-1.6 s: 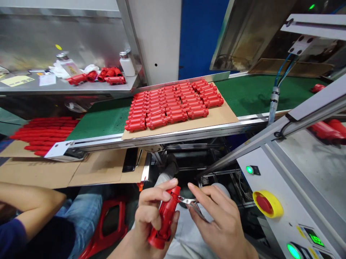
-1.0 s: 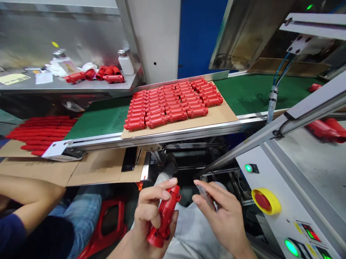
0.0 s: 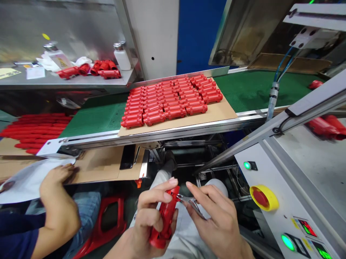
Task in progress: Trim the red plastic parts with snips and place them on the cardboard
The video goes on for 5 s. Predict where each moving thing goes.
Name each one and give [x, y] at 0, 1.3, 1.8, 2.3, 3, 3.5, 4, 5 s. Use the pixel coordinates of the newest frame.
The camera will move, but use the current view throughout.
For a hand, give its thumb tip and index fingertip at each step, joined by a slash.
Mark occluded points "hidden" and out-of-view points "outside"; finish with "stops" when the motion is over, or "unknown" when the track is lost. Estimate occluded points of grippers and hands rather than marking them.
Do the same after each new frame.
red plastic part: [165, 217] [163, 202] [172, 213] [172, 214] [179, 214] [178, 217] [177, 217] [180, 214]
metal snips: [190, 202] [193, 203] [187, 204] [187, 206] [197, 209] [195, 211] [194, 210] [196, 207]
left hand: [168, 206]/[162, 228] [172, 204]/[174, 198] [179, 214]/[187, 186] [172, 211]/[183, 185] [180, 212]/[194, 192] [181, 214]/[193, 205] [179, 215]/[192, 208] [187, 214]/[194, 202]
right hand: [192, 200]/[187, 184] [190, 205]/[183, 193] [177, 207]/[174, 209] [177, 210]/[174, 215] [201, 203]/[191, 186] [198, 204]/[189, 190] [194, 207]/[186, 197] [199, 205]/[195, 187]

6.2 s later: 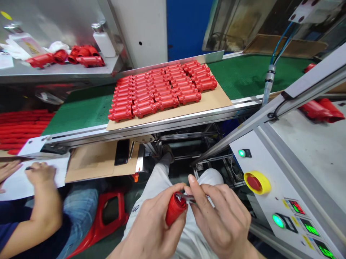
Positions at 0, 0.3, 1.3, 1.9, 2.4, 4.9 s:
red plastic part: [176, 208] [175, 207] [176, 207] [176, 206] [164, 183] hidden
red plastic part: [310, 68] [310, 68] [310, 68] [310, 68] [310, 68] outside
metal snips: [188, 197] [187, 196] [187, 193] [189, 188] [196, 180] hidden
left hand: [181, 210]/[189, 187] [180, 209]/[186, 183] [181, 210]/[183, 179] [181, 210]/[189, 178] [168, 174]/[179, 164] [343, 55]/[341, 53]
right hand: [194, 191]/[192, 177] [197, 193]/[192, 178] [196, 191]/[191, 176] [193, 188]/[188, 174] [192, 179]/[190, 177] unknown

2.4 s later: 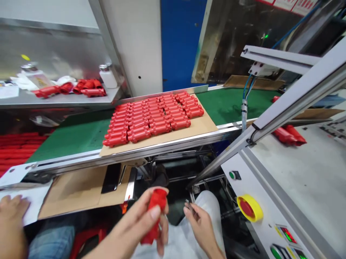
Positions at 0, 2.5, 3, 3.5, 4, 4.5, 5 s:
red plastic part: [154, 214] hidden hidden [201, 119] stops
red plastic part: [276, 99] [309, 84] [266, 126] [196, 196] [192, 211] [186, 209] [184, 215]
metal snips: [190, 207] hidden hidden [222, 204] [238, 230] [223, 221] [218, 225]
left hand: [158, 204]/[169, 192] [295, 93]/[293, 91] unknown

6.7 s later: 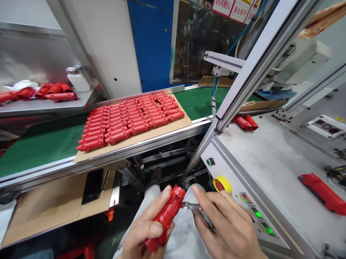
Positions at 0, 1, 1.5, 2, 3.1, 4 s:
red plastic part: [165, 217] [165, 211] [158, 208] [156, 208] [167, 212] [170, 218]
metal snips: [197, 210] [191, 202] [205, 197] [182, 207] [179, 206] [180, 211]
left hand: [156, 223]/[160, 212] [166, 220]/[160, 221] [159, 213]/[153, 204] [160, 208]/[166, 198] [163, 216]/[173, 203] [164, 224]/[175, 213]
right hand: [201, 208]/[195, 189] [194, 205]/[186, 187] [197, 205]/[189, 185] [180, 213]/[174, 197] [172, 209]/[166, 204] [184, 209]/[175, 193]

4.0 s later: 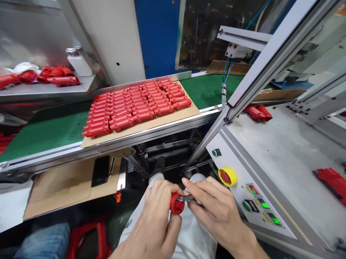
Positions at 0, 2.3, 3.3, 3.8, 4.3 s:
red plastic part: [177, 204] [186, 107] stops
metal snips: [188, 199] hidden hidden [198, 83] hidden
left hand: [171, 209]/[183, 199] [190, 113]/[190, 102] [31, 209]/[44, 195] [51, 116]/[58, 117] [79, 112]/[85, 116]

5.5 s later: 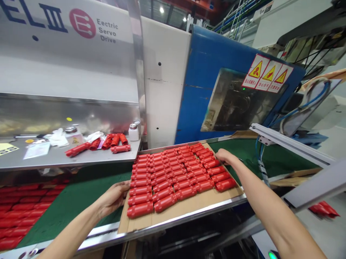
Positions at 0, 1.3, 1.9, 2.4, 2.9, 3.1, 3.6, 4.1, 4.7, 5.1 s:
red plastic part: [226, 185] [233, 195] [234, 200] [233, 200] [232, 200] [232, 198] [230, 195] [229, 200] [232, 203] [229, 205]
cardboard sheet with rows of red parts: [177, 180] [178, 194] [178, 199] [173, 201] [174, 197] [174, 196] [173, 195] [176, 198] [173, 199] [171, 199]
red plastic part: [143, 157] [141, 161] [138, 165] [137, 164] [139, 165] [140, 165] [137, 167] [134, 169] [134, 168] [133, 166]
left hand: [137, 187]/[139, 179] [134, 206]/[134, 185] [132, 210]/[135, 188] [133, 207]/[135, 189] [132, 204]/[135, 189] [132, 204]/[136, 189] [132, 205]/[134, 188] [131, 212]/[129, 192] [131, 216]/[127, 192] [129, 211]/[125, 190]

